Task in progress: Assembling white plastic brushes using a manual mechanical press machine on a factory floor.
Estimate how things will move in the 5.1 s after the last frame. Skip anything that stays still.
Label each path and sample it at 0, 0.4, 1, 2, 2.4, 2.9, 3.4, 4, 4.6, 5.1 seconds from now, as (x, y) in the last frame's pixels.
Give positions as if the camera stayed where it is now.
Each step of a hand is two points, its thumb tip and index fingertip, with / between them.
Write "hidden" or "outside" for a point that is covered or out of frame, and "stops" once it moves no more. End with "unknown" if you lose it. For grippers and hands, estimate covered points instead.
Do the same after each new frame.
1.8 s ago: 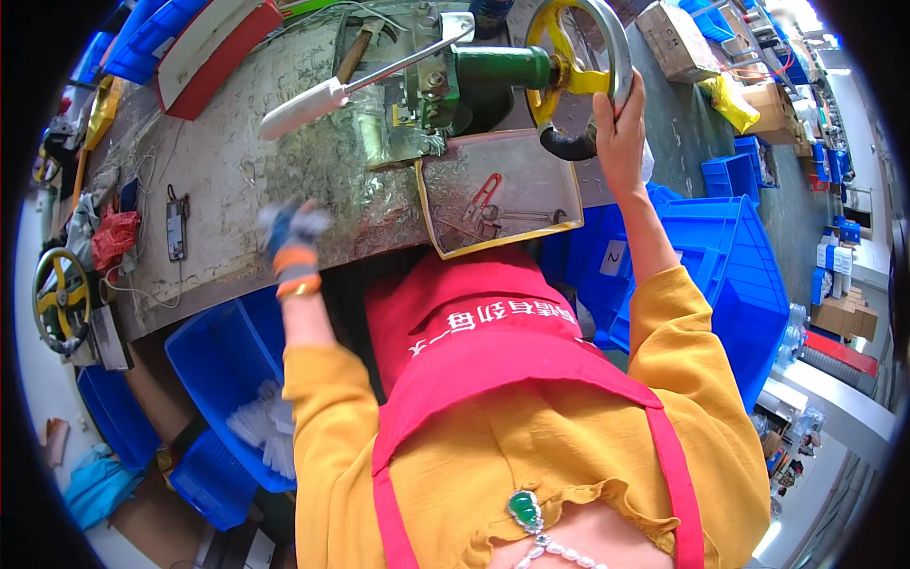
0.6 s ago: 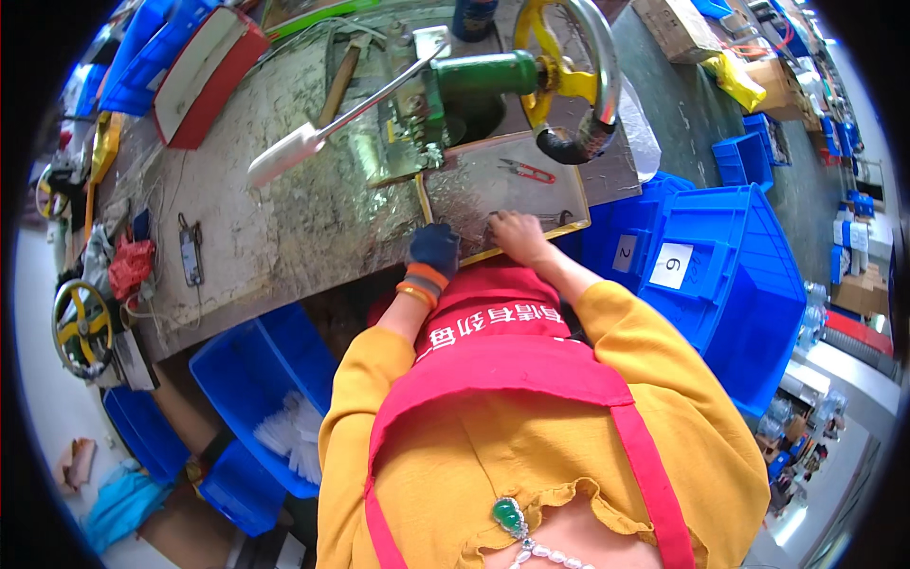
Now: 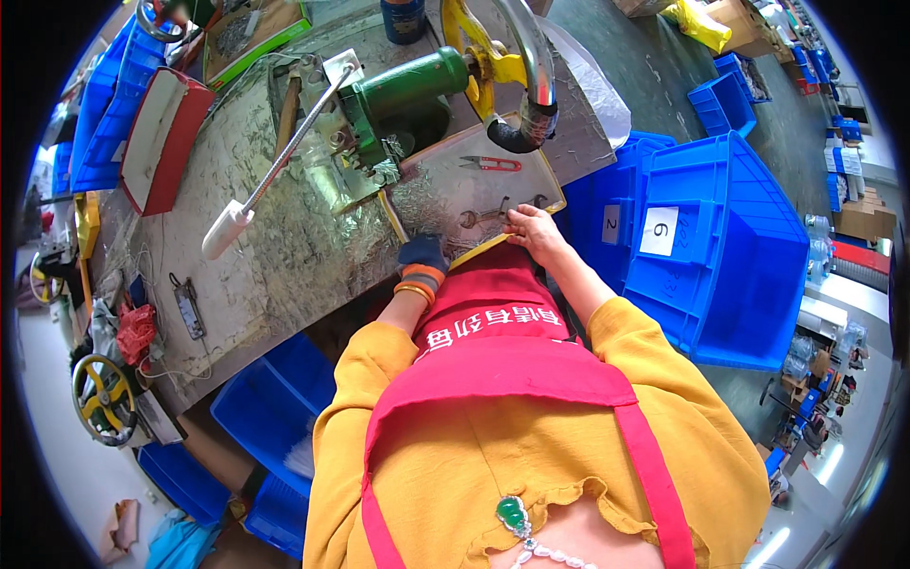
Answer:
red thread snips: (492, 164) (492, 164) (492, 164) (488, 163) (495, 149) (369, 248) (352, 425) (360, 441) (391, 444) (390, 454)
small metal die parts: (471, 219) (456, 229) (445, 257) (397, 293) hidden hidden hidden hidden hidden hidden
left hand: (442, 252)/(434, 243) (436, 233)/(434, 210) (399, 236)/(417, 219) (370, 271)/(384, 277) (408, 348)/(410, 352) (409, 384)/(407, 387) (456, 463)/(468, 462) (488, 453)/(495, 450) (508, 488)/(516, 484) (511, 475)/(519, 475)
right hand: (509, 211)/(511, 211) (483, 220)/(487, 222) (466, 248)/(463, 243) (469, 187)/(468, 174) (496, 162)/(491, 151) (374, 266)/(368, 261) (355, 431)/(351, 425) (369, 445)/(367, 436) (402, 447)/(405, 442) (399, 455)/(401, 450)

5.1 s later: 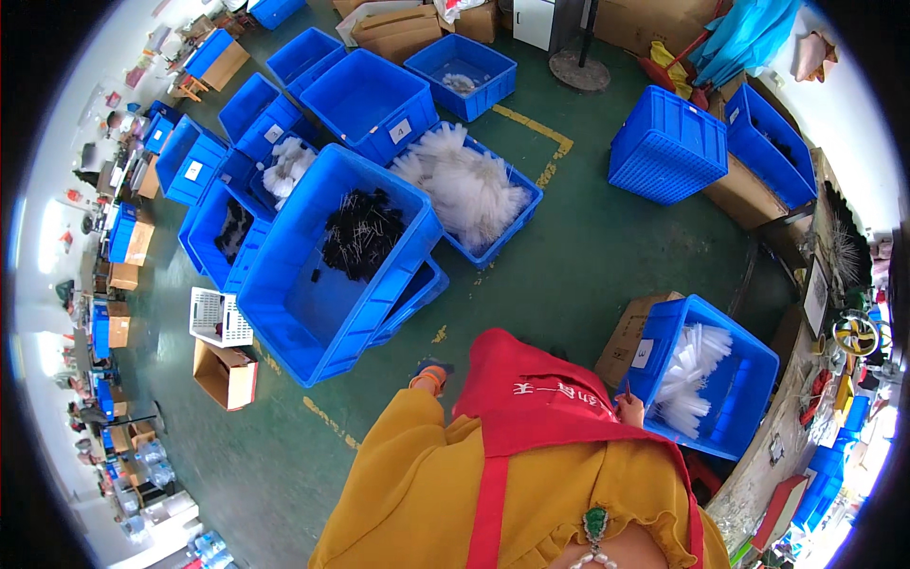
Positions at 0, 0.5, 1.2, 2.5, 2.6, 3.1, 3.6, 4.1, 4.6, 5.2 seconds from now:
red thread snips: (626, 391) (603, 416) (569, 451) hidden hidden hidden (463, 543) (395, 542) (539, 529) (568, 516)
red stool with brown cushion: hidden hidden hidden (497, 474) (495, 478) (546, 431) (600, 372) stops
left hand: (449, 367)/(441, 372) (464, 357)/(459, 360) (399, 338)/(396, 331) (379, 328)/(374, 326) (378, 330)/(372, 328) (387, 325)/(380, 328) (379, 309)/(375, 305) (439, 318)/(437, 319) (374, 327)/(373, 329) (460, 416)/(458, 410)
right hand: (618, 397)/(615, 398) (622, 351)/(619, 354) (557, 457)/(554, 461) (486, 487)/(482, 488) (483, 491)/(480, 492) (498, 536)/(496, 533) (455, 545)/(455, 543) (394, 540)/(392, 536) (532, 531)/(531, 528) (563, 514)/(557, 515)

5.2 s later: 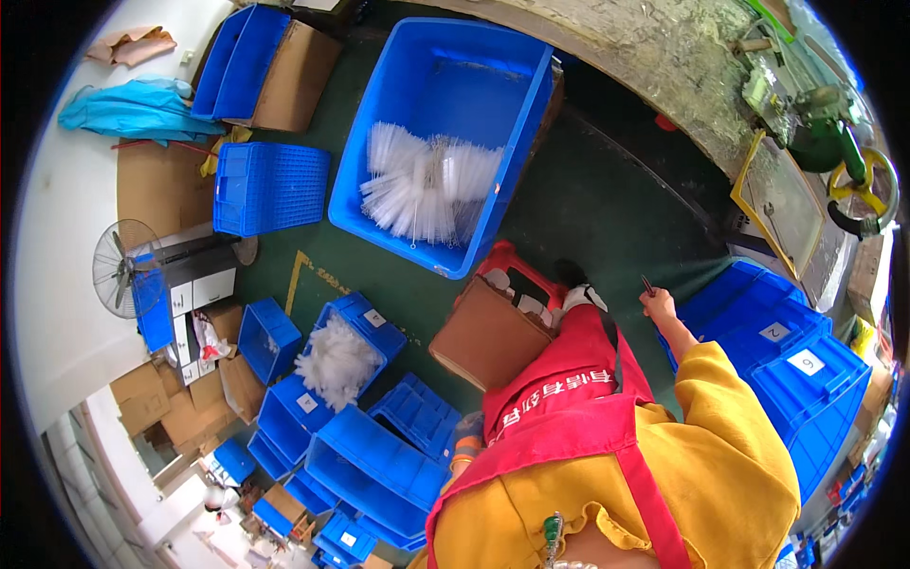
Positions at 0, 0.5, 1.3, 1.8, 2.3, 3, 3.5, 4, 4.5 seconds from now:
red thread snips: (647, 286) (633, 272) (425, 111) (410, 130) (391, 155) (347, 107) (568, 110) (790, 142) hidden
small metal die parts: hidden hidden hidden hidden hidden (444, 392) (469, 197) (688, 103) (727, 97)
white bristle brush with wire stem: hidden hidden hidden hidden (381, 162) (292, 175) (437, 145) (678, 72) (725, 73)
left hand: (482, 417)/(481, 414) (458, 421)/(455, 421) (463, 432)/(461, 429) (481, 420)/(481, 414) (449, 375)/(450, 367) (424, 375)/(430, 366) (445, 166)/(455, 182) (691, 65)/(691, 77) (737, 75)/(735, 77)
right hand: (641, 295)/(641, 301) (628, 280)/(626, 284) (421, 124)/(429, 122) (411, 138)/(417, 134) (394, 158)/(394, 152) (335, 132)/(339, 140) (542, 117)/(546, 138) (799, 156)/(794, 153) unknown

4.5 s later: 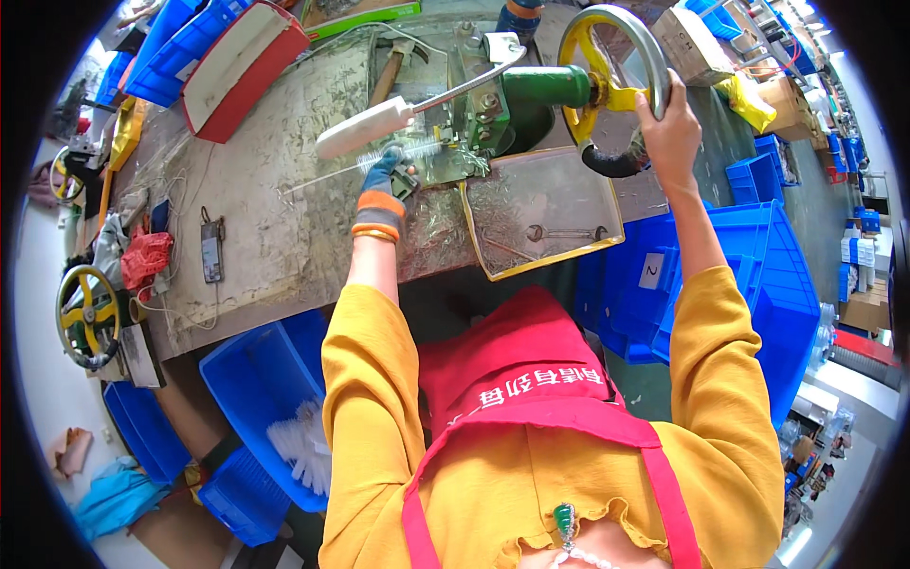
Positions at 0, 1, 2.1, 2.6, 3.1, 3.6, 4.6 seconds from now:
yellow press handwheel with steel rim: (613, 92) (610, 92) (613, 91) (612, 91) (608, 99) (602, 88) (572, 85)
small metal die parts: (404, 181) (398, 158) (402, 160) (402, 161) (406, 161) (365, 315) (412, 471)
white bristle brush with wire stem: (381, 161) (401, 133) (400, 131) (398, 134) (406, 131) (336, 311) hidden
left hand: (391, 149)/(394, 147) (401, 132)/(405, 125) (409, 135)/(411, 127) (408, 138)/(406, 132) (406, 136)/(407, 132) (342, 298)/(344, 291) (397, 464)/(401, 470)
right hand: (637, 95)/(667, 72) (642, 61)/(654, 32) (632, 38)/(638, 23) (634, 38)/(640, 24) (646, 93)/(670, 77) (646, 95)/(670, 86) (466, 313)/(467, 309)

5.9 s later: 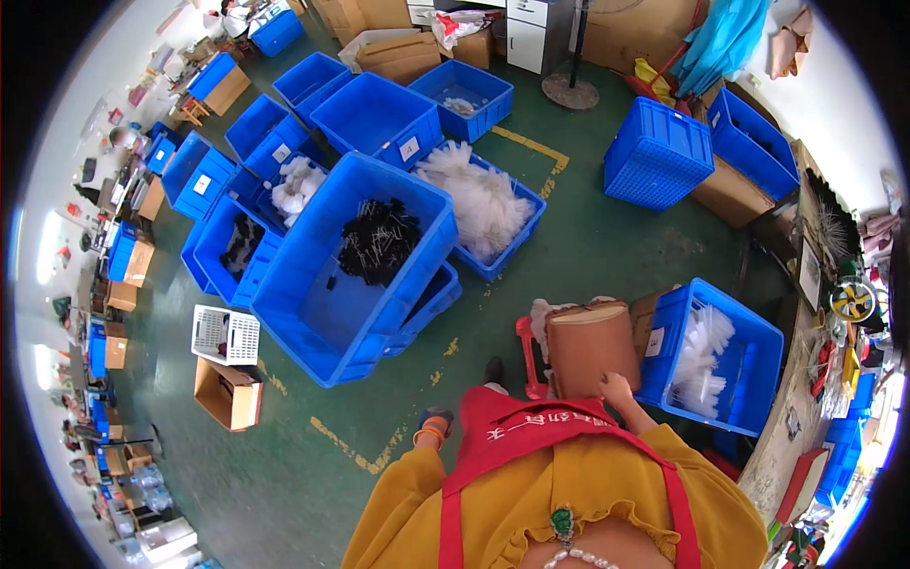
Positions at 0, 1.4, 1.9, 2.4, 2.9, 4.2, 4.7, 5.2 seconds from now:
red thread snips: hidden (650, 292) (642, 289) (656, 256) (624, 295) (776, 308) (775, 303) (774, 293)
red stool with brown cushion: (587, 350) (653, 234) (653, 234) (653, 234) (653, 234) (653, 234) hidden hidden
left hand: (449, 420)/(447, 425) (490, 259)/(489, 260) (520, 199)/(516, 200) (589, 129)/(582, 128) (633, 173)/(627, 172) (812, 250)/(812, 254) (821, 304)/(818, 307) (806, 307)/(805, 314)
right hand: (599, 383)/(601, 385) (649, 286)/(645, 292) (644, 283)/(641, 291) (656, 243)/(651, 249) (626, 283)/(621, 285) (780, 300)/(782, 306) (779, 301)/(782, 307) (775, 330)/(772, 332)

